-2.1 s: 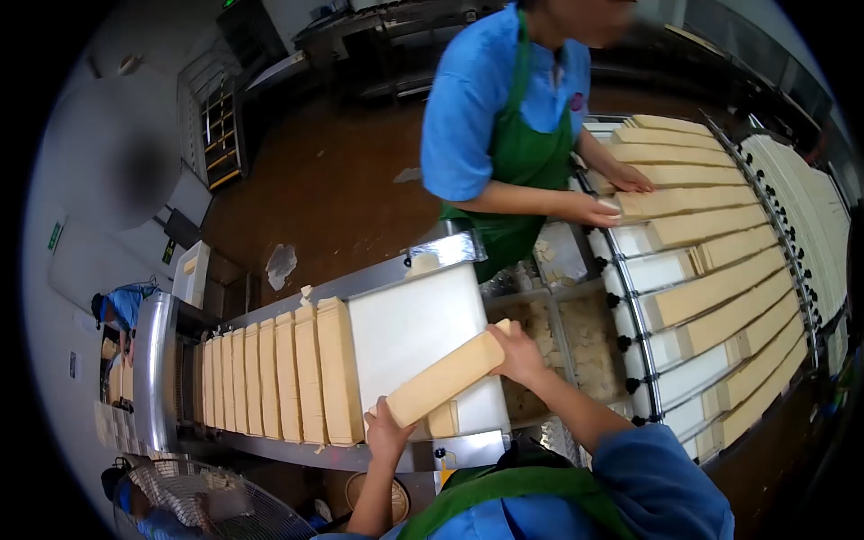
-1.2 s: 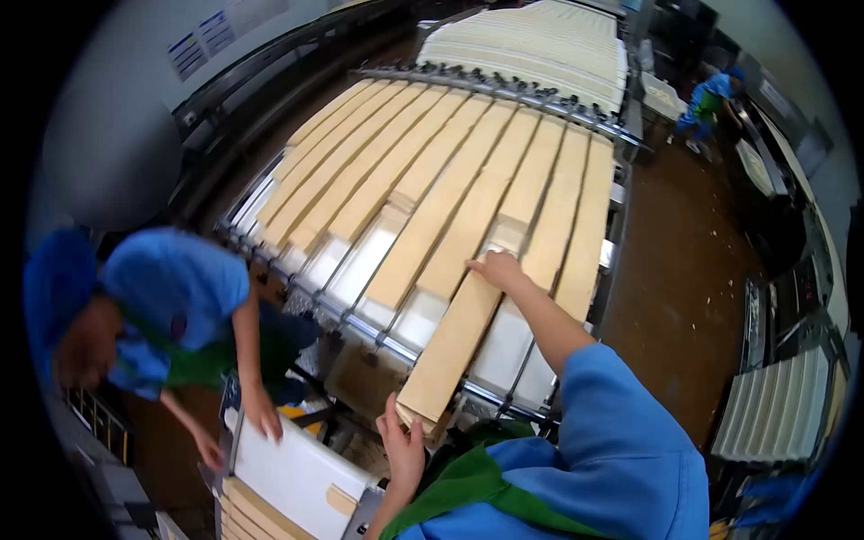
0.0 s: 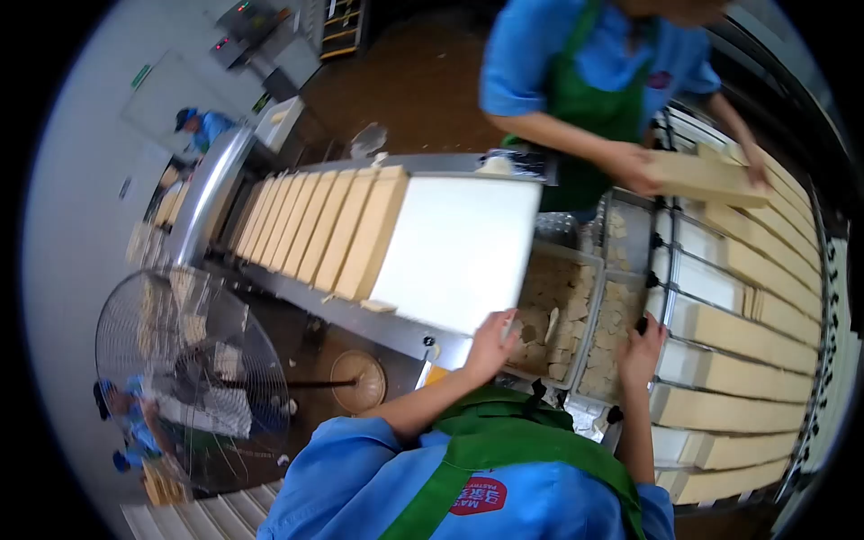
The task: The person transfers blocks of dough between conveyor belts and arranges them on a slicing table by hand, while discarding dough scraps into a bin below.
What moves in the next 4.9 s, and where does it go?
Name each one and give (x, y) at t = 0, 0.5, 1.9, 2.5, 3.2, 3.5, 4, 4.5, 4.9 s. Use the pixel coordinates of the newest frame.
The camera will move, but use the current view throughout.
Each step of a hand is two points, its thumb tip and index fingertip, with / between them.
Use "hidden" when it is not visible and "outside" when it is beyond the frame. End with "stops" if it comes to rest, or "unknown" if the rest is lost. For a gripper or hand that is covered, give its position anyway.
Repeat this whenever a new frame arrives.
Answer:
long dough block: (373, 234) (374, 236) (445, 252) (539, 267) (683, 265) (704, 276) (726, 287) (742, 298) (742, 298)
left hand: (515, 333)/(513, 310) (367, 295)/(339, 283) (387, 299)/(379, 259) (468, 301)/(456, 251) (667, 239)/(673, 221) (670, 252)/(684, 232) (680, 270)/(691, 241) (613, 303)/(612, 266) (416, 310)/(417, 300)
right hand: (625, 339)/(634, 323) (625, 341)/(631, 329) (527, 227)/(539, 208) (577, 291)/(607, 246) (725, 274)/(736, 296) (744, 294)/(752, 306) (699, 261)/(719, 253) (681, 277)/(683, 263) (674, 276)/(688, 253)

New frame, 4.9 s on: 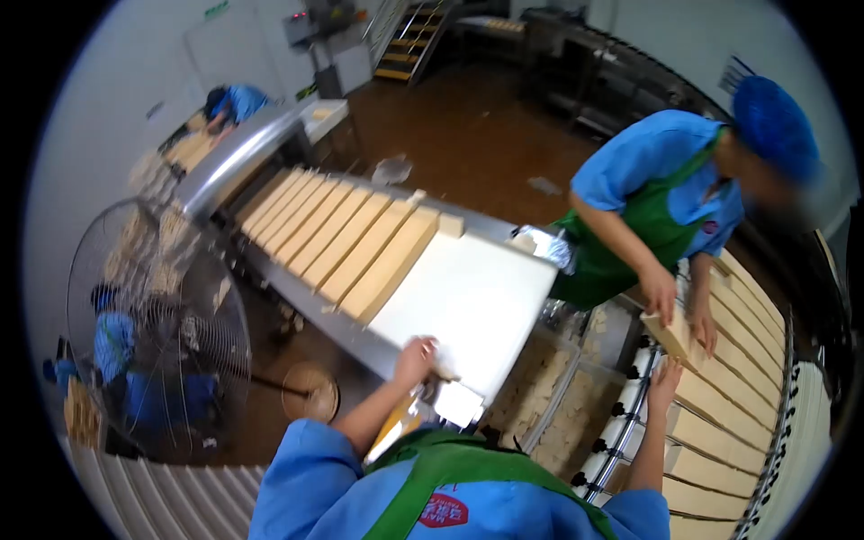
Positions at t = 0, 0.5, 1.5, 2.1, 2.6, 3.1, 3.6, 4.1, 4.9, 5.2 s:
long dough block: (391, 265) (397, 260) (445, 308) (480, 335) (593, 485) (609, 514) (645, 532) (652, 535) (651, 523) (651, 523)
thin dough scrap: hidden hidden hidden hidden hidden (570, 505) (597, 510) (567, 434) hidden hidden
left hand: (430, 350)/(433, 342) (378, 312)/(356, 290) (379, 326)/(380, 290) (424, 349)/(423, 311) (525, 461)/(550, 426) (563, 511)/(590, 488) (585, 515)/(618, 496) (549, 431)/(559, 405) (457, 401)/(462, 398) (366, 331)/(356, 322)
right hand: (655, 373)/(670, 356) (502, 324)/(506, 304) (517, 293)/(518, 287) (516, 358)/(543, 326) (611, 513)/(651, 498) (652, 513)/(648, 523) (601, 518)/(634, 514) (588, 513)/(598, 504) (603, 504)/(620, 488) (553, 451)/(562, 434)

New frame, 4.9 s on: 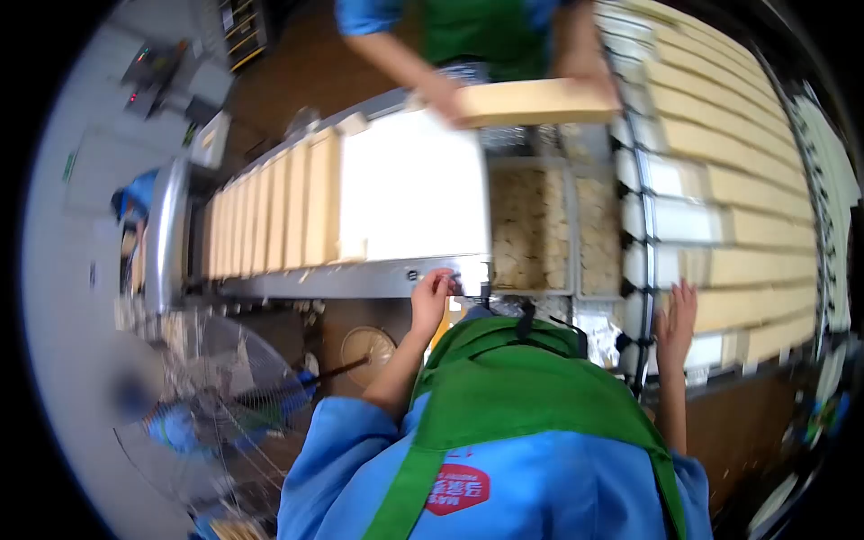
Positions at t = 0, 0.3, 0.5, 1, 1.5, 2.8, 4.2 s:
long dough block: (321, 197) (321, 197) (339, 197) (344, 192) (371, 191) (634, 366) (717, 377)
left hand: (445, 279)/(449, 273) (335, 273)/(324, 272) (334, 255)/(310, 255) (339, 245)/(314, 242) (340, 257)/(319, 229) (543, 364)/(554, 315) (637, 372)/(656, 340)
right hand: (663, 312)/(673, 286) (570, 277)/(566, 253) (497, 243)/(487, 224) (342, 158)/(331, 136) (370, 128)/(374, 117) (676, 387)/(719, 355) (741, 346)/(757, 352)

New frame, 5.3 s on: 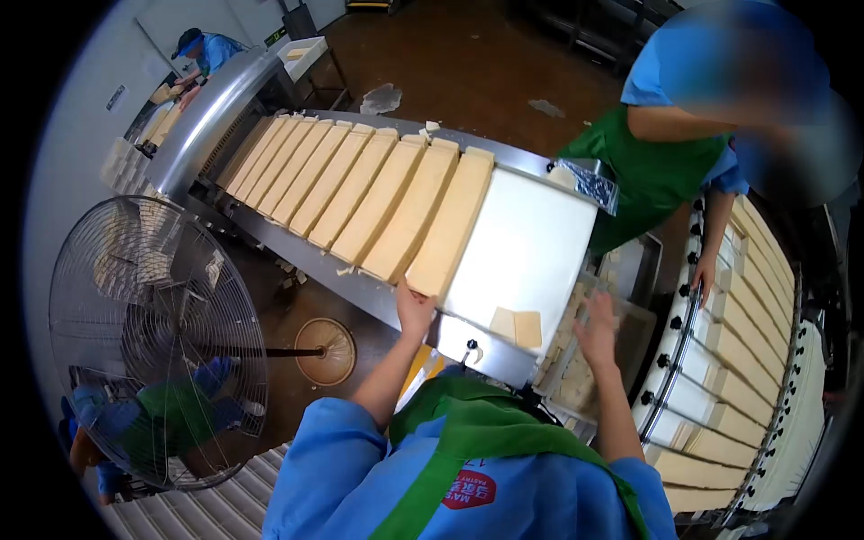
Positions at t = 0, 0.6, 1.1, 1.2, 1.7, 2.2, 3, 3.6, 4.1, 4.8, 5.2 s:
long dough block: (450, 223) (460, 231) (513, 263) (506, 269) (509, 269) (570, 300) (707, 410) (715, 413) stops
long dough block: (379, 200) (379, 200) (379, 200) (379, 200) (379, 200) (379, 200) (379, 200) (379, 200) (379, 200) (379, 200) (430, 219)
left hand: (434, 298)/(411, 275) (447, 302)/(414, 273) (449, 305)/(445, 258) (449, 299)/(442, 255) (449, 305)/(440, 257) (512, 323)/(508, 274) (674, 391)/(692, 366) (572, 346)/(574, 330) (497, 327)/(482, 308) (525, 323)/(523, 311) (417, 296)/(383, 276)
right hand: (577, 323)/(586, 299) (470, 170)/(476, 147) (566, 238)/(580, 225) (577, 248)/(585, 241) (573, 252)/(592, 224) (599, 330)/(633, 292) (697, 394)/(711, 397) (666, 372)/(688, 358) (651, 350)/(653, 352) (647, 346)/(652, 349) (644, 340)/(648, 342)

